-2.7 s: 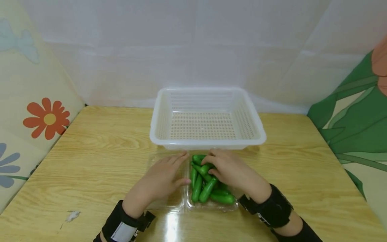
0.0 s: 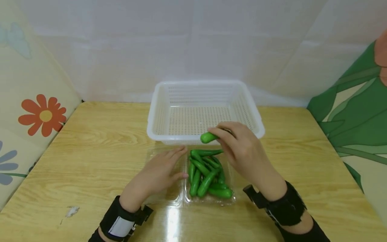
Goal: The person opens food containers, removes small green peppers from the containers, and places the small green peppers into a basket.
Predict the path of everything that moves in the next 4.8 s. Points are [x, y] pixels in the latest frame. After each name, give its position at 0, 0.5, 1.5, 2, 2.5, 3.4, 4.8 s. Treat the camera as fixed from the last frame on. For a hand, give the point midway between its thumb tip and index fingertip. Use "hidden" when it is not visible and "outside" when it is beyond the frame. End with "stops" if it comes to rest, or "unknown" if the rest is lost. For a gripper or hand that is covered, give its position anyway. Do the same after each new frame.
small green pepper: [212, 136] [215, 131] [222, 125] [225, 126] [224, 129] [222, 131] [197, 134]
right hand: [221, 134] [226, 127] [235, 126] [236, 127] [236, 128] stops

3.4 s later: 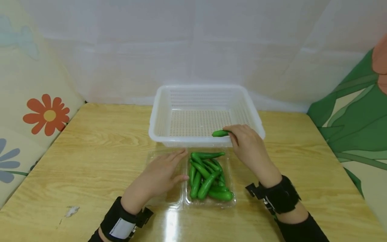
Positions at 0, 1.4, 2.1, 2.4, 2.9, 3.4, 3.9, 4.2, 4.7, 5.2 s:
small green pepper: [223, 133] [198, 136] stops
right hand: [235, 131] [234, 132] [227, 136] [221, 142] [214, 152] [212, 159] [211, 166] [215, 168] stops

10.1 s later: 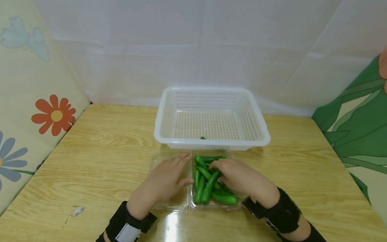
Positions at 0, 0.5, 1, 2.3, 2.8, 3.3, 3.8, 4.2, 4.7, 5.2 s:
pair of slender green peppers: [219, 184] [217, 168] [214, 162] [204, 160] [205, 160] [209, 164] [213, 168] [214, 170] [217, 167] [217, 162]
right hand: [223, 176] [224, 166] [225, 162] [220, 161] [218, 160] [223, 164] [230, 165] [232, 166] [234, 163] [235, 159]

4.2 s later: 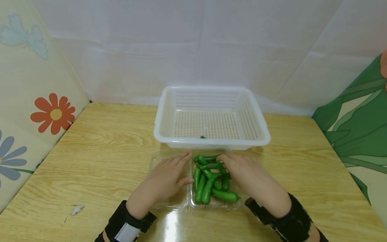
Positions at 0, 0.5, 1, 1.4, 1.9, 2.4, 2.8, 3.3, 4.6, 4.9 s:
pair of slender green peppers: [214, 169] [217, 167] [216, 161] [216, 155] [213, 149] [215, 143] [221, 136] [225, 132] [233, 135] [235, 135]
right hand: [232, 166] [234, 163] [234, 159] [232, 153] [232, 148] [236, 142] [243, 135] stops

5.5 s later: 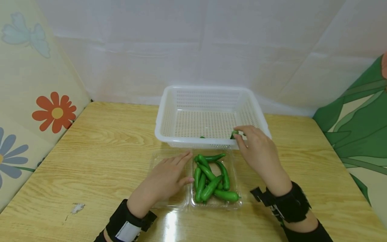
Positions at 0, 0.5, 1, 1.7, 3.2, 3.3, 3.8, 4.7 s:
right hand: [243, 133] [240, 135] [236, 139] [229, 146] [219, 166] [220, 170] [222, 176] [222, 186]

